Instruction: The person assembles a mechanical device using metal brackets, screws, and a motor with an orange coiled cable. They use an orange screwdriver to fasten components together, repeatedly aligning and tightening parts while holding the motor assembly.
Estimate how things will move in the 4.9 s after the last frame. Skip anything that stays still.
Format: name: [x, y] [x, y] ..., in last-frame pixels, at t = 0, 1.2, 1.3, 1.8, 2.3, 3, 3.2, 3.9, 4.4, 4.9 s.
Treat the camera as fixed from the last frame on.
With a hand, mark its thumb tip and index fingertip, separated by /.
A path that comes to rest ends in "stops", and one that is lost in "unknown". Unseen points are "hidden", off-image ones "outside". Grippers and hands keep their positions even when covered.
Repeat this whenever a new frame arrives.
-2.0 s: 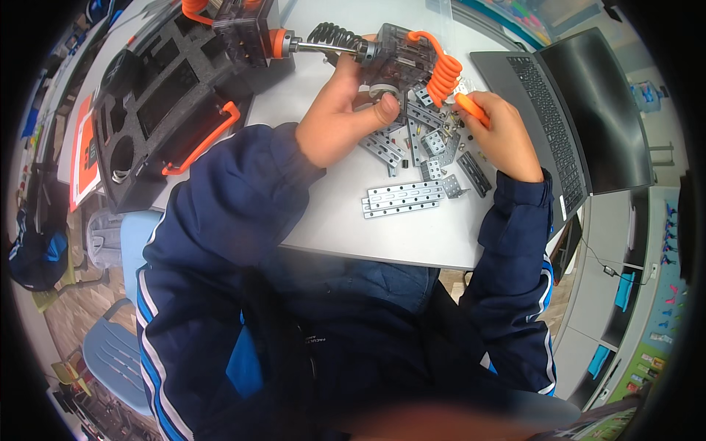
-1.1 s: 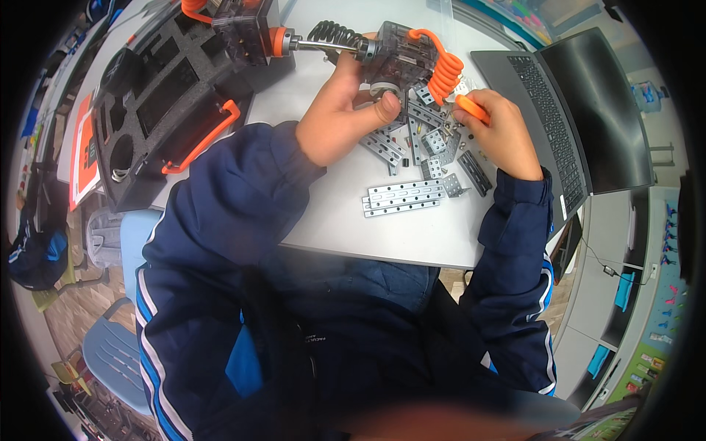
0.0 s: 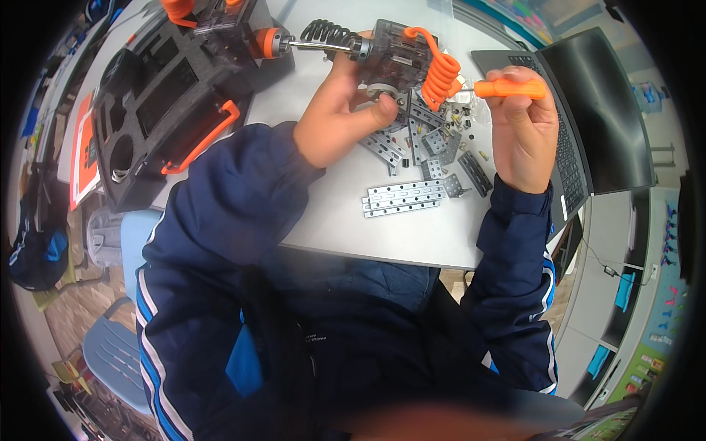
motor assembly with orange coiled cables: [388, 54] [400, 75] [400, 78] [399, 70] [405, 79] [406, 80] [404, 80] [405, 83] [407, 89] [405, 81]
orange screwdriver: [499, 89] [479, 109] [476, 113] [484, 105] [509, 95] [482, 107] [484, 103] [476, 105] [481, 108] [477, 96]
left hand: [403, 105]/[389, 37] [409, 125]/[401, 55] [410, 128]/[404, 61] [411, 126]/[395, 51] [411, 135]/[401, 60] [415, 137]/[406, 62] [413, 132]/[405, 63] [417, 136]/[408, 63] [415, 139]/[410, 73] [420, 135]/[408, 67]
right hand: [516, 88]/[502, 67] [465, 115]/[468, 91] [464, 123]/[465, 96] [500, 109]/[481, 82] [554, 101]/[535, 75] [468, 114]/[490, 89] [466, 108]/[495, 91] [460, 114]/[480, 91] [464, 112]/[471, 91] [464, 106]/[485, 83]

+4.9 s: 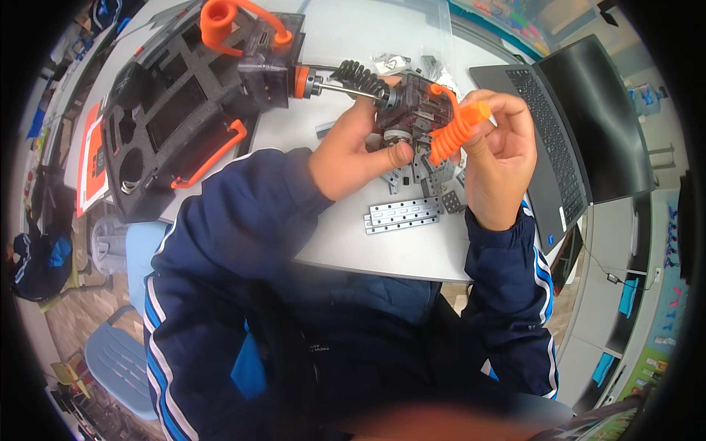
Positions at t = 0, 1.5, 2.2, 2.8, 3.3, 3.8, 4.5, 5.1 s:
left hand: [418, 154]/[407, 88] [425, 161]/[419, 103] [428, 165]/[420, 104] [423, 158]/[414, 93] [424, 158]/[413, 97] [425, 160]/[413, 103] [424, 157]/[411, 94] [423, 158]/[411, 96]
right hand: [460, 126]/[480, 103] [463, 131]/[466, 101] [463, 126]/[477, 109] [465, 128]/[464, 103] [477, 126]/[467, 104] [476, 128]/[472, 108] [482, 127]/[472, 104] [467, 132]/[473, 98]

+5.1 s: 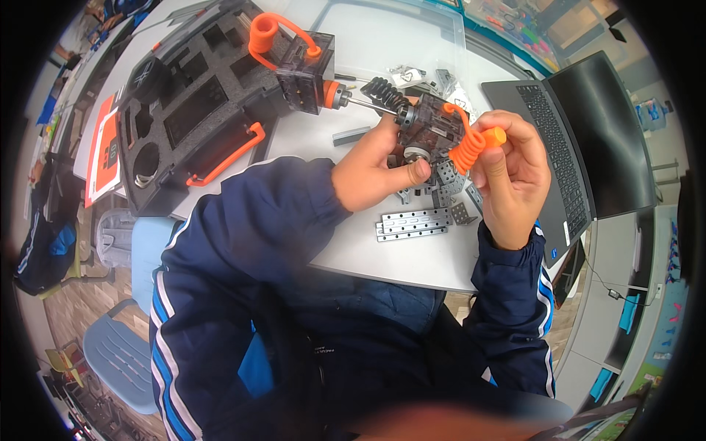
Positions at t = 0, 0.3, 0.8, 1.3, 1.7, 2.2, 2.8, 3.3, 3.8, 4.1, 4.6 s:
right hand: [479, 147]/[486, 114] [486, 143]/[485, 116] [483, 139]/[478, 114] [485, 141]/[505, 115] [497, 134]/[495, 107] [499, 137]/[498, 116] [489, 143]/[494, 120] [480, 150]/[495, 125] [478, 153]/[490, 129] [483, 143]/[481, 122] [482, 137]/[499, 108]

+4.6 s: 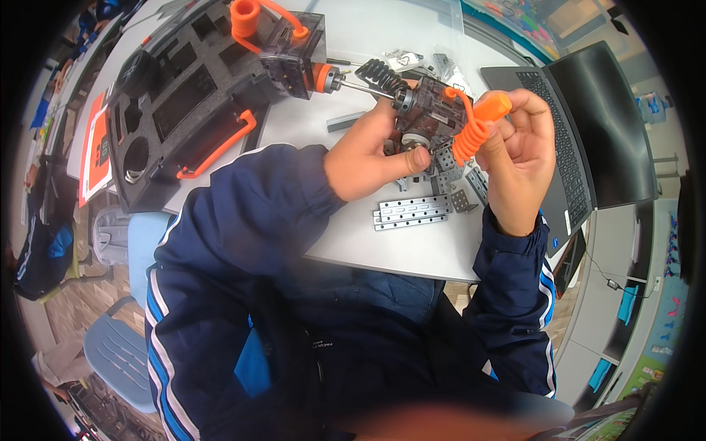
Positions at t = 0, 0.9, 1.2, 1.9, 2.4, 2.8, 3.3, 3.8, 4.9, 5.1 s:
orange screwdriver: [488, 110] [488, 117] [492, 119] [495, 123] [489, 121] [491, 119] [494, 121] [487, 110] [493, 125] [491, 130]
right hand: [484, 121]/[501, 91] [490, 123]/[499, 87] [489, 122]/[501, 89] [490, 126]/[506, 104] [495, 123]/[493, 92] [509, 118]/[504, 92] [498, 121]/[505, 92] [513, 105]/[494, 73] [501, 141]/[501, 105] [496, 135]/[493, 103]

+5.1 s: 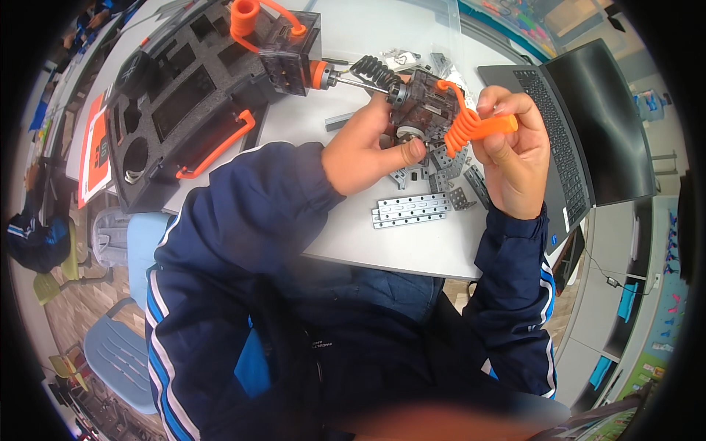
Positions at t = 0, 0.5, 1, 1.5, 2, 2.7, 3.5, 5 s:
orange screwdriver: [489, 128] [492, 126] [491, 117] [497, 128] [512, 118] [462, 143] [468, 137] [461, 142]
right hand: [494, 132]/[490, 100] [487, 132]/[485, 97] [500, 119]/[492, 90] [497, 128]/[482, 109] [497, 107]/[491, 101] [432, 138]/[432, 122] [430, 137]/[436, 118] [428, 138]/[432, 124]

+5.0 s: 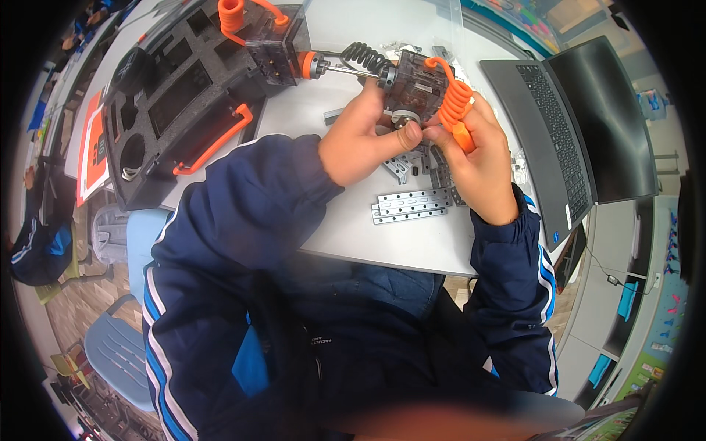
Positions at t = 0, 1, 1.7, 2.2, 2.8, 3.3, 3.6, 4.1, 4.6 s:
orange screwdriver: [463, 137] [460, 136] [463, 138] [461, 139] [463, 142] [480, 140] [474, 148] [475, 146] [479, 140]

